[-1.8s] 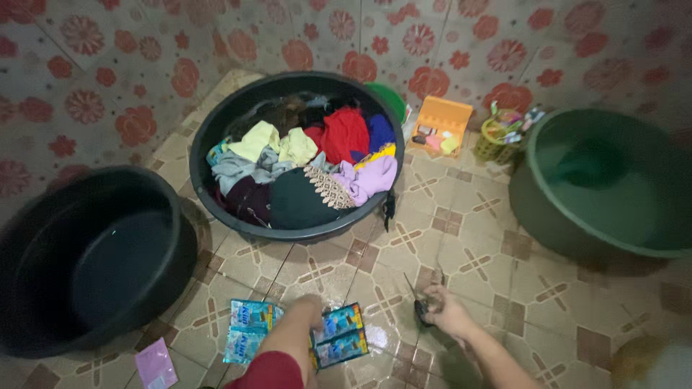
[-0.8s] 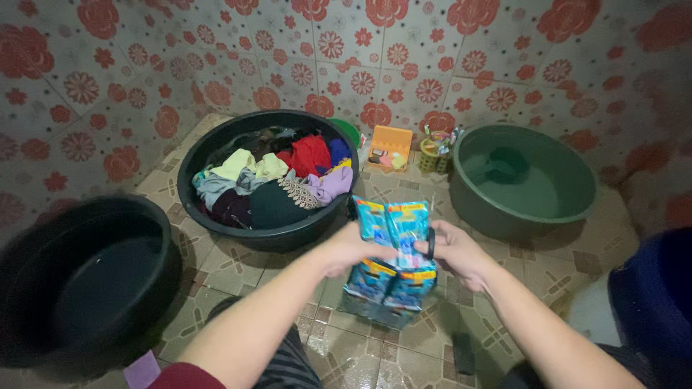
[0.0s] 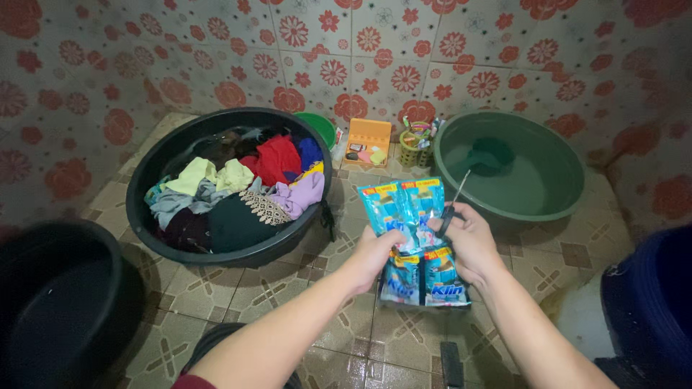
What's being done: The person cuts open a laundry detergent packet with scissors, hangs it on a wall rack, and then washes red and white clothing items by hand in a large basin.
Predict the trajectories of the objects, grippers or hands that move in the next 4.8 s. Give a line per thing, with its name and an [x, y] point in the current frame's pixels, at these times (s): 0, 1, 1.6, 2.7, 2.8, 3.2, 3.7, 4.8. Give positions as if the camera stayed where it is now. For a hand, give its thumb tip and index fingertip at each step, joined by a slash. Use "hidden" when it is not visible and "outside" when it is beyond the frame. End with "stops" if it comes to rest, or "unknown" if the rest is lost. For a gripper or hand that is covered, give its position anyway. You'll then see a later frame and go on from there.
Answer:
black-handled scissors: [450, 212] [436, 198] [462, 181] [438, 222] [436, 226] [426, 240] [416, 244] [414, 250]
strip of blue detergent sachets: [414, 242] [373, 220] [404, 213] [349, 166] [351, 166] [349, 166] [375, 174] [387, 184]
left hand: [405, 239]/[410, 231] [310, 171]/[320, 168] [363, 184]/[386, 184] [351, 187]/[345, 163] [351, 187]/[346, 165] [349, 186]/[345, 163] [366, 198]/[366, 166] [373, 208]/[372, 176]
right hand: [432, 223]/[438, 208] [429, 208]/[417, 200] [439, 190]/[447, 177] [427, 235]/[419, 223] [429, 238]/[420, 224] [443, 237]/[410, 238] [421, 261]/[397, 248] [403, 263]/[400, 262]

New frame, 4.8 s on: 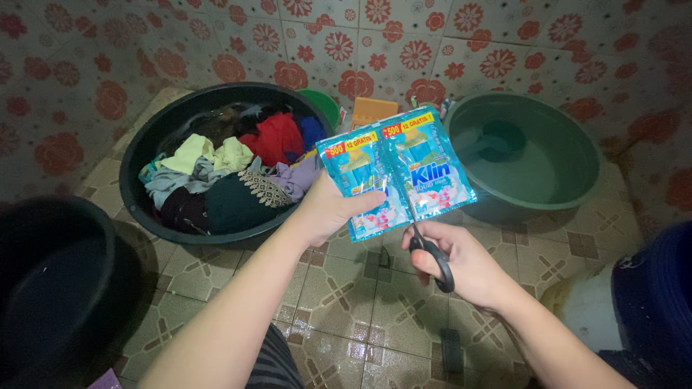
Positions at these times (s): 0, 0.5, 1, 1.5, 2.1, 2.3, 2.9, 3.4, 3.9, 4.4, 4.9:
black-handled scissors: [422, 242] [417, 241] [425, 245] [465, 201] [448, 201] [447, 202] [455, 204] [484, 199] [480, 205] [460, 227] [426, 246]
strip of blue detergent sachets: [397, 173] [397, 180] [353, 158] [386, 176] [391, 191] [397, 193] [398, 203] [400, 211] [379, 221] [368, 204] [368, 207]
left hand: [382, 197]/[382, 164] [380, 205]/[383, 167] [352, 178]/[353, 155] [377, 200]/[380, 174] [380, 206]/[387, 207] [383, 202]/[390, 201] [377, 184]/[383, 190] [355, 185]/[365, 185] [366, 195]/[364, 183] [365, 188]/[365, 152] [369, 194]/[370, 153]
right hand: [410, 254]/[406, 253] [400, 251]/[403, 255] [410, 258]/[405, 251] [438, 209]/[448, 197] [419, 214]/[416, 193] [417, 220]/[412, 191] [431, 226]/[423, 197] [466, 227]/[458, 203] [454, 221]/[463, 199] [488, 250]/[428, 230] [421, 257]/[410, 258]

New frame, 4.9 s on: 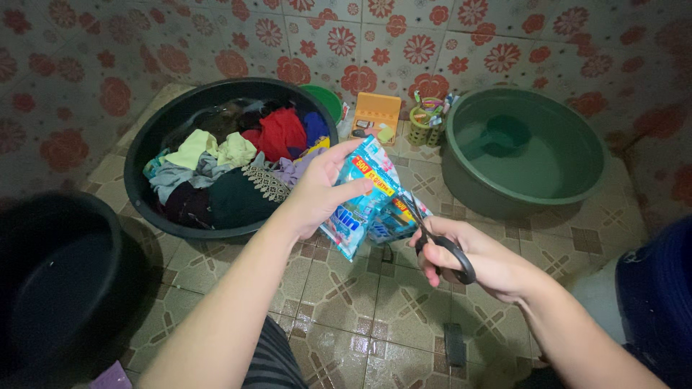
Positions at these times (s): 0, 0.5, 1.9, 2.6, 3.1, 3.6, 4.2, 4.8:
black-handled scissors: [429, 238] [428, 239] [413, 237] [405, 243] [399, 246] [399, 244] [404, 249] [400, 250]
strip of blue detergent sachets: [370, 199] [372, 198] [373, 206] [368, 208] [366, 210] [363, 210] [362, 222] [366, 222]
left hand: [372, 186]/[372, 145] [369, 193]/[377, 145] [375, 211]/[387, 154] [369, 217]/[386, 157] [367, 223]/[386, 148] [363, 217]/[379, 150] [372, 230]/[380, 172] [371, 231]/[384, 185]
right hand: [425, 248]/[413, 250] [421, 255]/[416, 254] [400, 252]/[406, 259] [387, 253]/[402, 265] [389, 270]/[379, 255] [382, 255]/[391, 264] [398, 261]/[390, 265] [390, 268]/[385, 261]

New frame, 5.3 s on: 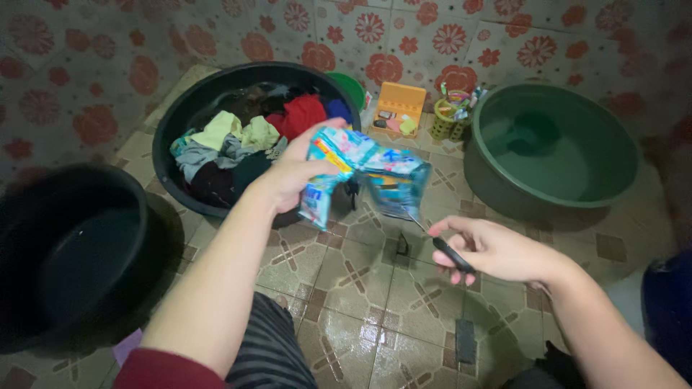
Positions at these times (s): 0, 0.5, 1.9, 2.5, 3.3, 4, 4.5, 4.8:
black-handled scissors: [441, 245] [308, 258] [134, 324] [134, 324] [134, 324] hidden hidden hidden
strip of blue detergent sachets: [359, 171] [245, 169] [430, 256] [398, 220] [210, 279] [210, 279] hidden hidden
single blue detergent sachet: hidden hidden hidden [558, 214] [427, 230] [473, 226] outside hidden
left hand: [339, 179]/[347, 125] [267, 182]/[249, 101] [435, 216]/[441, 212] [396, 146]/[398, 168] [392, 203]/[391, 199] [477, 179]/[479, 185] outside unknown
right hand: [433, 257]/[425, 238] [315, 265]/[317, 251] [438, 240]/[440, 249] [559, 185]/[543, 190] [438, 206]/[433, 195] [492, 186]/[492, 183] outside unknown

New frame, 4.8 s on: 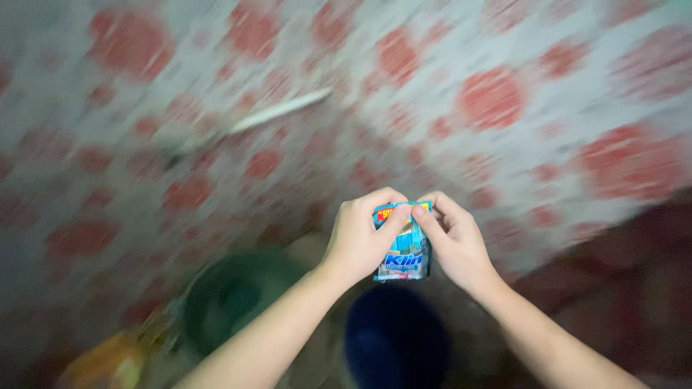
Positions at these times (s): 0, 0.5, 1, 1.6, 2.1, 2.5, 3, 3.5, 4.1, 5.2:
single blue detergent sachet: [402, 242] outside outside outside hidden outside [545, 199] [255, 316] outside outside
left hand: [407, 207]/[405, 206] outside outside unknown
right hand: [417, 211]/[412, 216] outside outside unknown

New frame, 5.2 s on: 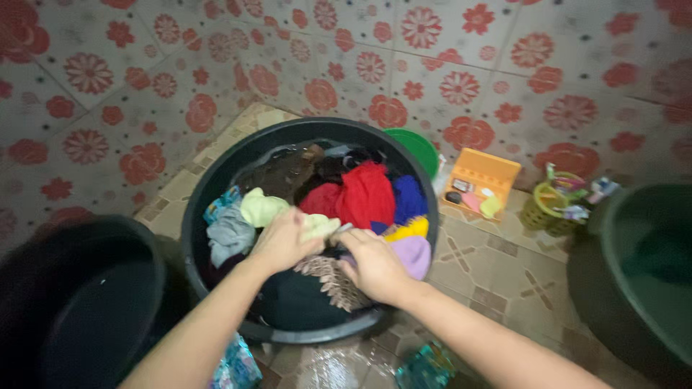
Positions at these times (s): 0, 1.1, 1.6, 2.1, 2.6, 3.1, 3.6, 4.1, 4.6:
red garment: [363, 196] [363, 196] [378, 248] outside outside outside outside outside outside
pale yellow garment: [287, 216] [280, 202] [290, 209] stops
left hand: [317, 238]/[307, 237] [295, 222]/[289, 205] [326, 234]/[326, 225] [511, 309]/[503, 241] outside outside [629, 322]/[626, 316] outside outside
right hand: [341, 267]/[338, 243] [306, 227]/[308, 210] [378, 267]/[393, 260] outside outside outside outside outside unknown

